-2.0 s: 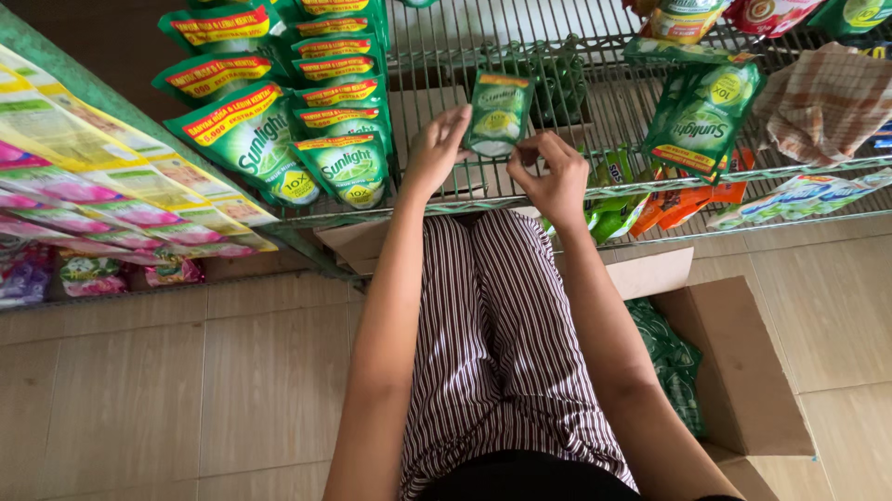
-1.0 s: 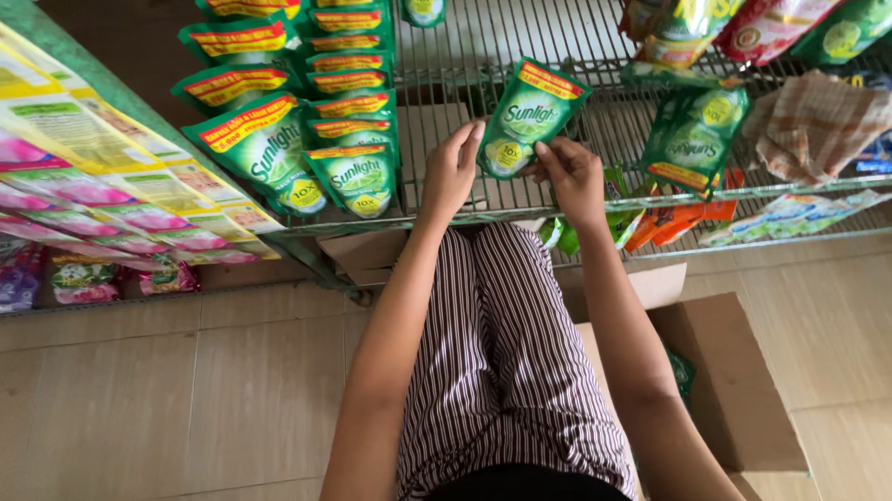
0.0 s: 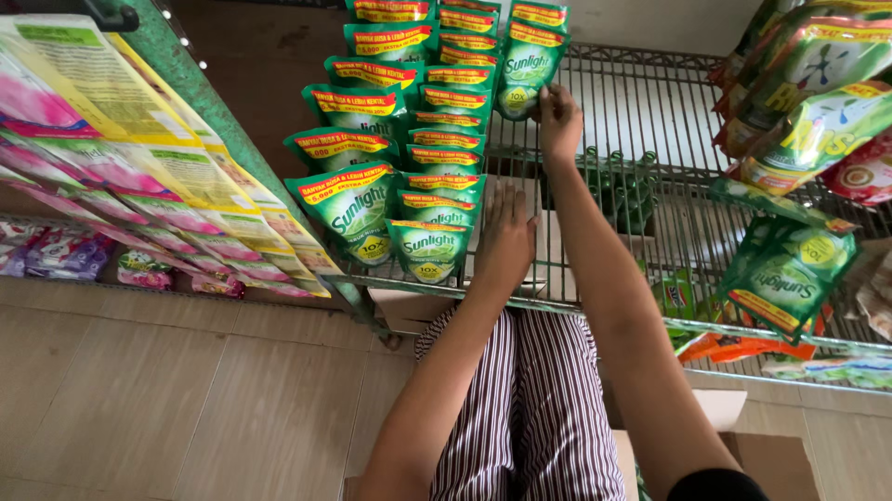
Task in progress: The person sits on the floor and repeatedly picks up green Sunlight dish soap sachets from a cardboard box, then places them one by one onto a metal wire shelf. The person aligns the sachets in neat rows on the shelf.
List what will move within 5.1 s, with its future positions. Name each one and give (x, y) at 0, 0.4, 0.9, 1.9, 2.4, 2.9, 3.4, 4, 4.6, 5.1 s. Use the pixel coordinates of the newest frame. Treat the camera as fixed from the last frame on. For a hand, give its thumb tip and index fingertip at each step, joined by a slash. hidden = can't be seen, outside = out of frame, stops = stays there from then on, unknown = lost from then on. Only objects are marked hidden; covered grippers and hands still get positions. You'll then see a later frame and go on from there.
green Sunlight soap sachet: (527, 68) (529, 73) (526, 75) (519, 94) stops
green Sunlight soap sachet: (794, 278) (794, 278) (794, 278) (794, 278) (764, 272) (654, 268) (614, 232) (601, 177) (587, 181) (596, 188)
left hand: (537, 218)/(519, 190) (539, 220)/(522, 192) (538, 220)/(522, 195) (550, 228)/(547, 196) (558, 230)/(547, 196) (559, 235)/(569, 222) (562, 256)/(566, 238) (554, 229)/(552, 213) (530, 214)/(525, 220) (526, 212)/(521, 216)
right hand: (545, 90)/(541, 86) (545, 97)/(539, 93) (545, 96)/(539, 92) (714, 290)/(732, 281) (751, 290)/(763, 279) (672, 227)/(663, 200) (634, 230)/(720, 187) (604, 219)/(597, 215) (582, 227)/(584, 235) (598, 219)/(593, 214)

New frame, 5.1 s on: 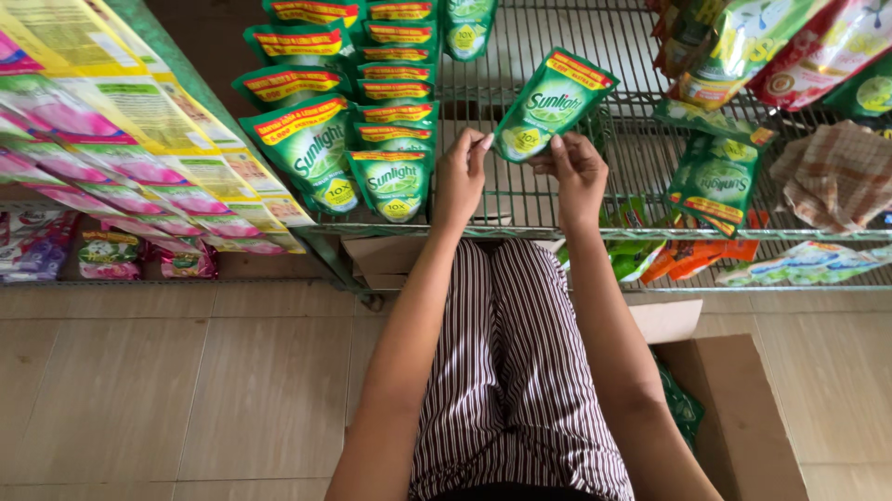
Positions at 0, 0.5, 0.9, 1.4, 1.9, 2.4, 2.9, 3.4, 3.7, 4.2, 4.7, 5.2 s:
green Sunlight soap sachet: (552, 104) (508, 28) outside (469, 17) (469, 17) (466, 37) stops
green Sunlight soap sachet: (722, 181) (722, 181) (722, 181) (722, 181) (722, 181) (722, 181) (722, 181) (729, 173) (688, 167) (569, 151) (564, 153) (541, 97)
left hand: (487, 142)/(482, 148) (478, 142)/(469, 125) (477, 141)/(469, 122) (480, 144)/(470, 123) (481, 142)/(469, 124) (508, 152)/(496, 121) (525, 162)/(519, 127) (514, 160)/(511, 133) (512, 158)/(505, 133) (514, 161)/(505, 138) (521, 181)/(518, 174) (511, 158)/(501, 141)
right hand: (558, 141)/(552, 137) (528, 54)/(525, 51) (485, 28)/(485, 26) (487, 39)/(487, 37) (488, 56)/(491, 36) (495, 98)/(514, 57) (703, 198)/(752, 187) (743, 184)/(746, 159) (729, 145)/(739, 118) (572, 138)/(599, 80) (554, 192)/(565, 177) (544, 151)/(539, 150)

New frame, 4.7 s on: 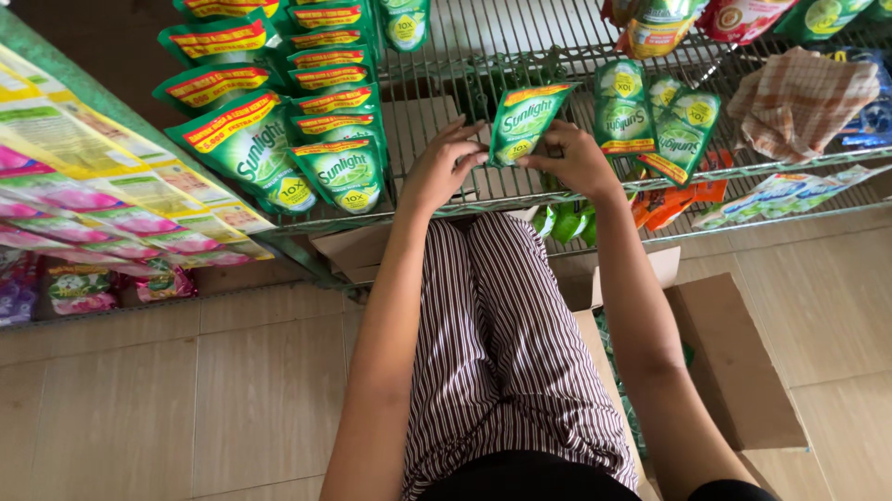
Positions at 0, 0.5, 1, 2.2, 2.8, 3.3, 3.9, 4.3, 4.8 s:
green Sunlight soap sachet: (525, 122) (493, 68) (495, 65) (497, 68) (405, 8) (406, 15) (404, 23) stops
left hand: (486, 158)/(483, 151) (472, 135)/(460, 119) (461, 123)/(461, 132) (439, 151)/(424, 102) (445, 153)/(423, 104) (442, 157)/(426, 109) (442, 143)/(443, 130) (471, 140)/(460, 125) (467, 139)/(451, 121)
right hand: (521, 164)/(530, 147) (504, 124)/(499, 123) (510, 124)/(506, 128) (514, 98)/(506, 102) (427, 29)/(424, 29) (428, 36)/(427, 35) (462, 78)/(476, 55) (628, 135)/(671, 128) (644, 102)/(655, 100)

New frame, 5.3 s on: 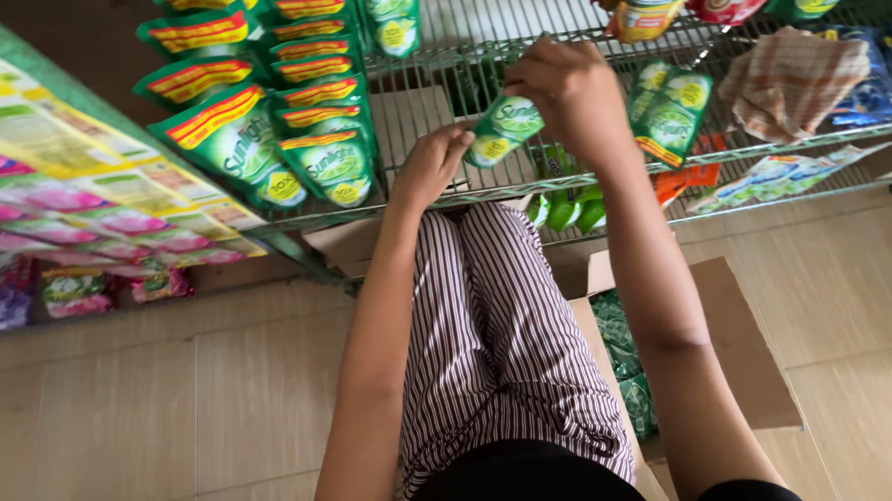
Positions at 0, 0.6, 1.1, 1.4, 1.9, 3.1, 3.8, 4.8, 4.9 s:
green Sunlight soap sachet: (507, 125) (461, 87) (440, 57) (451, 62) (464, 68) (385, 19) stops
left hand: (470, 138)/(474, 134) (453, 128)/(450, 124) (450, 132)/(448, 127) (446, 126)/(441, 132) (445, 126)/(436, 135) (413, 115)/(399, 95) (420, 118)/(404, 96) (452, 128)/(435, 93) (452, 128)/(436, 95)
right hand: (504, 91)/(511, 82) (486, 141)/(487, 129) (490, 107)/(487, 103) (489, 109)/(492, 108) (495, 106)/(492, 102) (410, 31)/(410, 29) (419, 37)/(420, 30) (641, 140)/(694, 127) (637, 141)/(687, 127)

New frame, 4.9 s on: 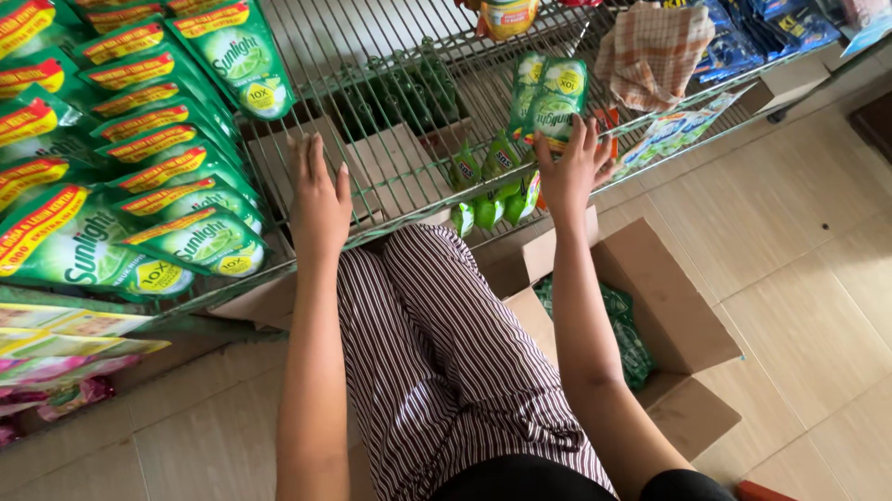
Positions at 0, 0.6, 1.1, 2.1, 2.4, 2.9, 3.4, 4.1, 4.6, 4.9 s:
green Sunlight soap sachet: (557, 100) (555, 100) (420, 135) (359, 103) (336, 129) (339, 117) (339, 124) (228, 96) (225, 90) (223, 90)
left hand: (343, 165)/(315, 134) (338, 166)/(317, 142) (330, 164)/(306, 146) (352, 176)/(335, 150) (357, 180)/(343, 166) (351, 179)/(333, 173) (337, 177)/(309, 170) (300, 192)/(272, 171) (302, 187)/(279, 172) (300, 186)/(283, 174)
right hand: (538, 136)/(580, 114) (568, 113)/(580, 70) (437, 94)/(414, 64) (396, 147)/(402, 148) (379, 146)/(381, 146) (385, 147)/(388, 145) (377, 140)/(374, 137) (277, 113)/(276, 110) (281, 107)/(278, 101) (279, 107)/(278, 100)

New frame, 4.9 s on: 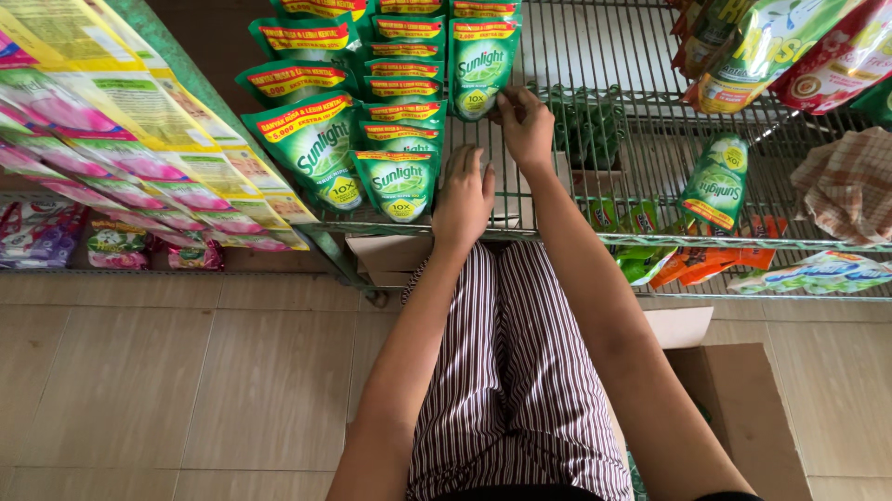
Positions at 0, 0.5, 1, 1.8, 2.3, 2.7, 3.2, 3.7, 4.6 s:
green Sunlight soap sachet: (716, 181) (716, 181) (716, 181) (716, 181) (710, 169) (735, 175) (604, 186) (542, 136) (537, 130)
left hand: (489, 166)/(478, 150) (493, 165)/(485, 139) (491, 169)/(492, 147) (491, 167)/(492, 155) (495, 167)/(492, 157) (500, 168)/(496, 156) (512, 178)/(517, 155) (493, 178)/(488, 178) (490, 168)/(488, 172)
right hand: (499, 96)/(500, 91) (520, 118)/(520, 87) (620, 168)/(630, 154) (708, 208)/(718, 200) (668, 197)/(713, 191) (714, 201)/(724, 181) (607, 146)/(612, 116) (577, 161)/(598, 105) (554, 168)/(558, 169)

